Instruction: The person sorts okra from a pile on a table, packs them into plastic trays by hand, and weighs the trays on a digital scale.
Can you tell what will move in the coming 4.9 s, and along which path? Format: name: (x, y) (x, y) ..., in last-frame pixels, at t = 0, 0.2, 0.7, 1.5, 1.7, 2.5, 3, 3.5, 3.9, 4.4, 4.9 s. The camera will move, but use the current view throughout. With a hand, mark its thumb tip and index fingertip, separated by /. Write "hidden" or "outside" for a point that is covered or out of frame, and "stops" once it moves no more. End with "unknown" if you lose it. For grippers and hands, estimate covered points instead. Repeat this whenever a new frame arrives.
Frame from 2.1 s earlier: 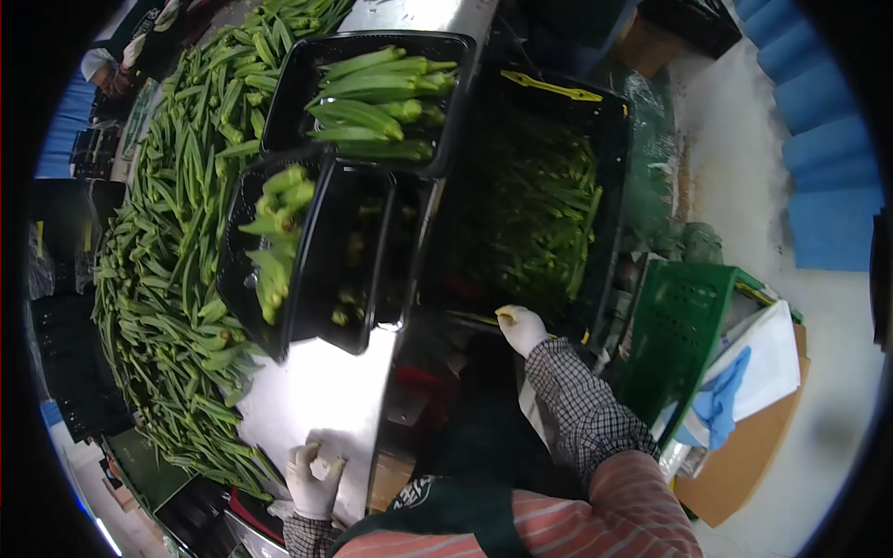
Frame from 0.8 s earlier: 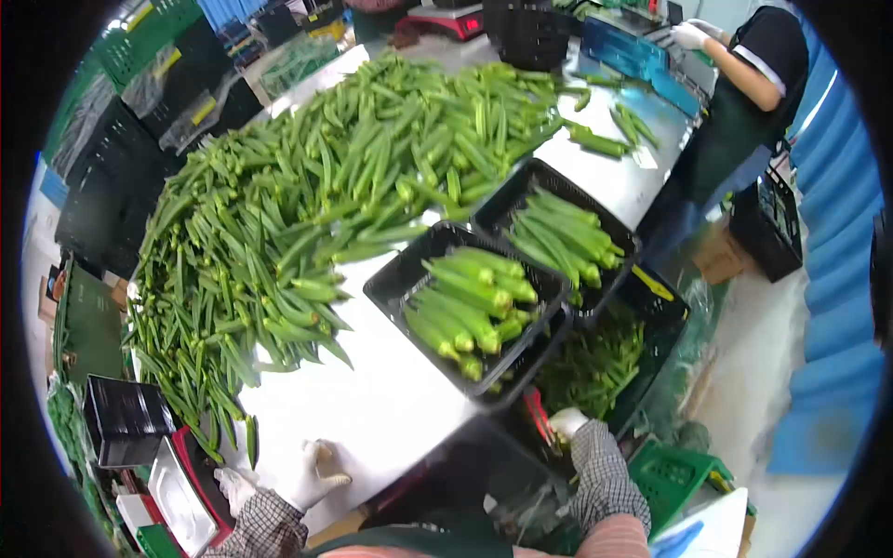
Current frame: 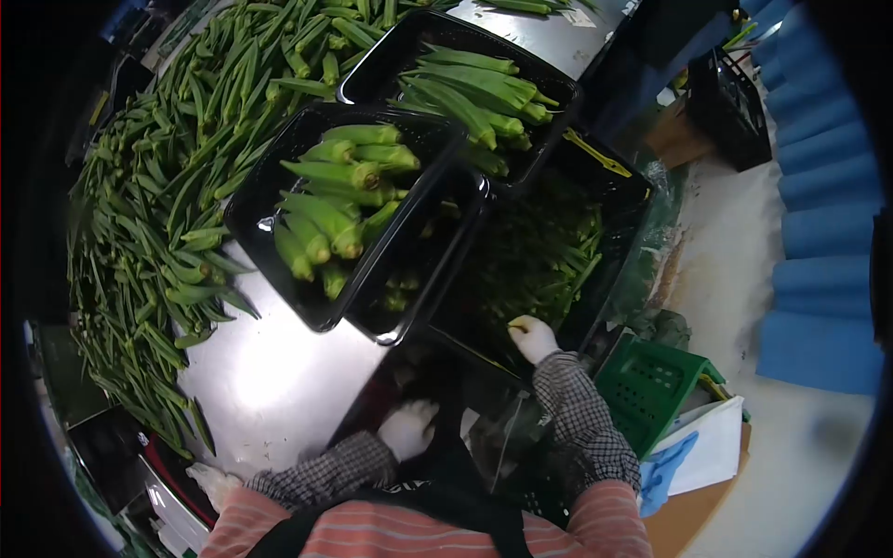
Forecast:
red utility knife: (472, 310) (466, 307) (471, 326) (484, 380) (354, 504) (202, 485) stops
stack of black trays filled with okra: (346, 212) (346, 212) (346, 212) (346, 212) (346, 212) (346, 212) (346, 212) (346, 153) (465, 32) outside outside
left hand: (432, 429)/(435, 405) (408, 443)/(408, 422) (405, 450)/(400, 429) (419, 465)/(423, 444) (337, 485)/(385, 480) (195, 494)/(196, 482) (217, 525)/(216, 504) unknown
right hand: (511, 329)/(512, 321) (474, 323)/(469, 301) (465, 327)/(462, 315) (480, 390)/(479, 377) (359, 520)/(317, 511) (289, 510)/(265, 498) (294, 396)/(280, 357) (319, 283)/(322, 219) (439, 141)/(437, 111) (507, 36)/(503, 26) (409, 55)/(403, 48)

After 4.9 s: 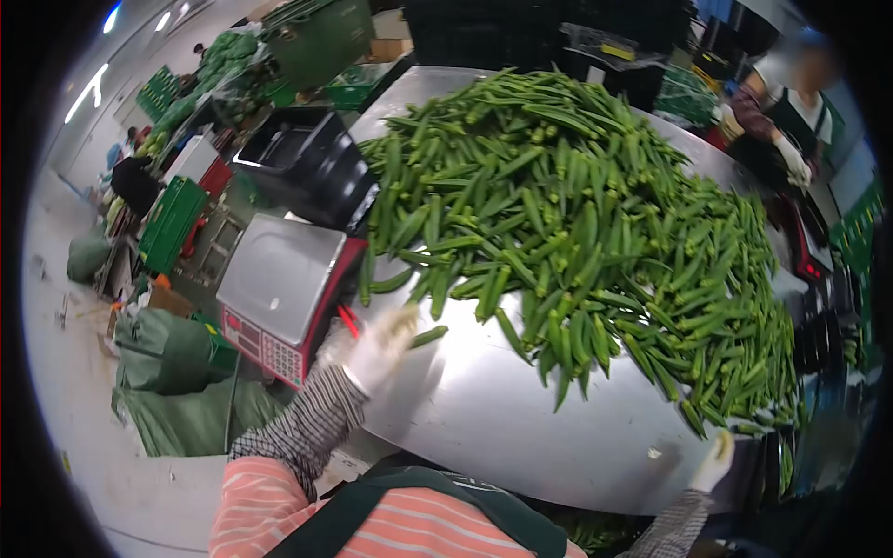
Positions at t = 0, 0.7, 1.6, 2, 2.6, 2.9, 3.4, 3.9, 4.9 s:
black plastic tray: (285, 142) (289, 136) (278, 265) stops
red stool with tan padded seat: hidden hidden (337, 392) (337, 392) (371, 383) (356, 394) (349, 419) (361, 416) (347, 459)
left hand: (411, 330)/(415, 308) (263, 136)/(246, 128) (295, 411)/(290, 407) (416, 449)/(416, 446) (341, 404)/(357, 394) (337, 396)/(352, 386) (346, 395)/(358, 390) (323, 416)/(339, 407) (387, 438)/(379, 418)
right hand: (717, 440)/(721, 432) (555, 428)/(558, 414) (416, 442)/(399, 424) (397, 440)/(388, 422) (398, 438)/(389, 420) (400, 441)/(396, 424) (400, 440)/(391, 423) (403, 440)/(392, 425) (398, 436)/(388, 419)

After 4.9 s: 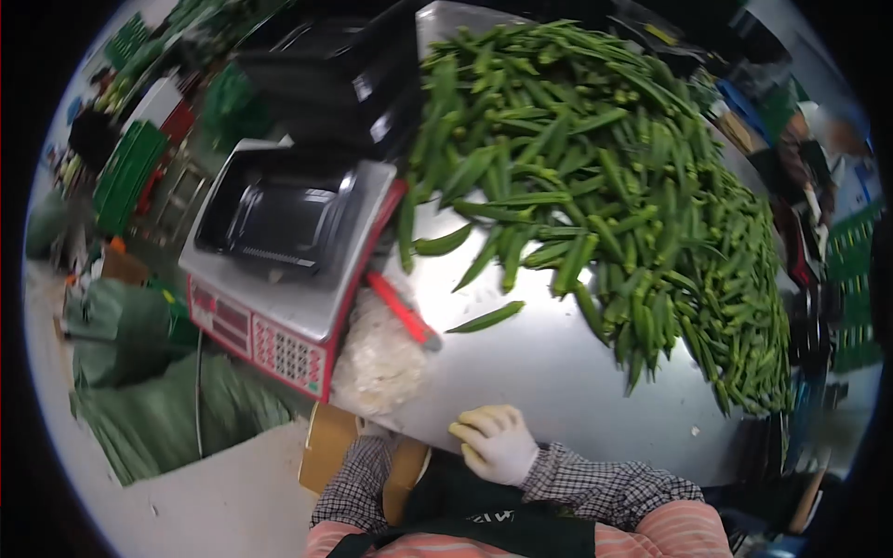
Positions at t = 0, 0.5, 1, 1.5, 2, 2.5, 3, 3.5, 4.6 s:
left hand: (402, 428)/(388, 404) (376, 414)/(366, 402) (352, 437)/(355, 440) (132, 255)/(143, 256) (158, 226)/(167, 231) (162, 201)/(172, 200) (163, 184)/(174, 183) (139, 232)/(151, 227) (436, 452)/(443, 449)
right hand: (470, 447)/(458, 429) (474, 446)/(463, 433) (470, 451)/(463, 435) (431, 242)/(420, 218) (424, 167)/(426, 141) (521, 277)/(527, 242) (550, 245)/(569, 223) (616, 237)/(643, 217) (474, 362)/(498, 310)

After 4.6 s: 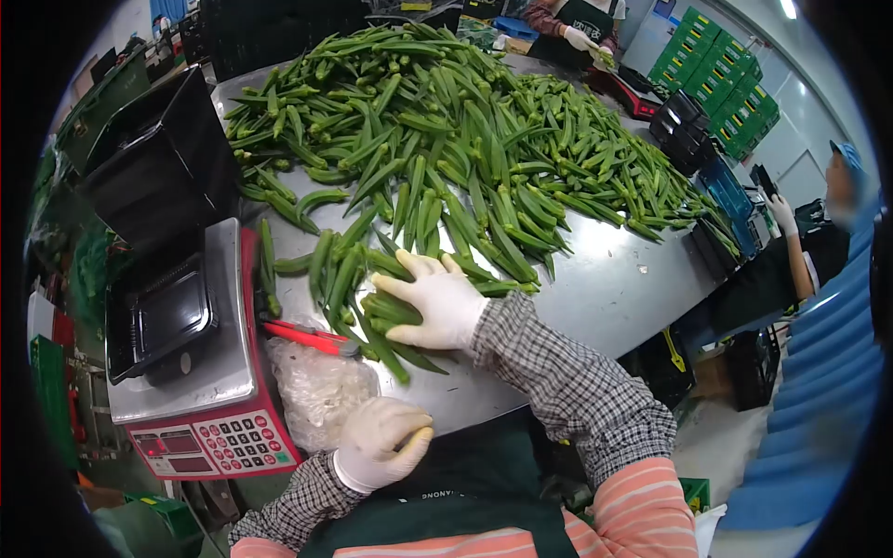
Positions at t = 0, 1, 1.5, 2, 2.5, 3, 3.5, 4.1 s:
bunch of okra pods: hidden hidden (414, 363) (427, 353) (435, 349) (425, 351) (410, 357) (448, 377)
left hand: (424, 432)/(426, 422) (443, 418)/(457, 417) (419, 352)/(429, 348) (434, 344)/(446, 345) (443, 339)/(459, 329) (437, 346)/(444, 332) (421, 357)/(436, 341) (442, 370)/(466, 352)
right hand: (396, 333)/(384, 276) (489, 284)/(489, 269) (514, 313)/(517, 296) (589, 300)/(582, 283) (493, 352)/(491, 338) (468, 351)/(465, 329) (627, 332)/(621, 317) (487, 347)/(462, 327)

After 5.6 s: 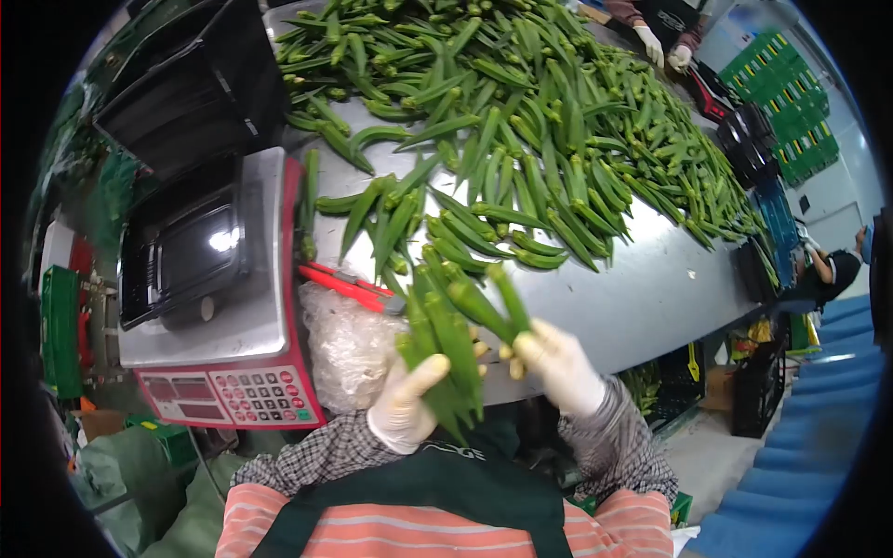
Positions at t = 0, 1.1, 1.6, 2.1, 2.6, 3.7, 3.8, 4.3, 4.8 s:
bunch of okra pods: (444, 356) (187, 237) stops
okra pod: hidden hidden hidden hidden hidden (641, 327) (646, 368) hidden hidden
left hand: (443, 360)/(456, 321) (128, 326)/(104, 246) (262, 461)/(250, 411) (354, 449)/(361, 414) (394, 425)/(410, 405) (448, 410)/(468, 401) (464, 403)/(483, 404) (456, 366)/(473, 346) (427, 334)/(456, 319)
right hand: (516, 343)/(499, 338) (428, 223)/(410, 194) (398, 217)/(390, 204) (368, 160)/(365, 130) (376, 141)/(377, 136) (674, 355)/(673, 336) (673, 364)/(679, 344) (490, 393)/(484, 362) (527, 305)/(519, 295)

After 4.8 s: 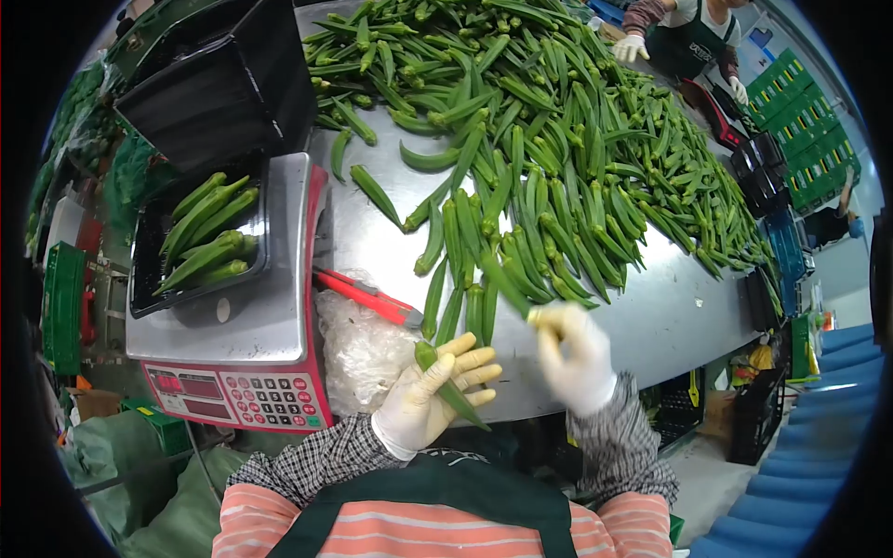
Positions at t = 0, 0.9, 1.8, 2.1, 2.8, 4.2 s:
bunch of okra pods: (446, 384) (460, 370) (470, 358) (455, 370) (458, 365) (139, 226)
left hand: (446, 352)/(472, 338) (465, 370)/(477, 337) (479, 355)/(483, 325) (466, 362)/(473, 329) (464, 380)/(469, 336) (77, 192)/(81, 146)
right hand: (543, 329)/(537, 319) (530, 292)/(544, 273) (511, 351)/(510, 317) (561, 310)/(566, 273) (485, 400)/(484, 371) (256, 149)/(270, 135)

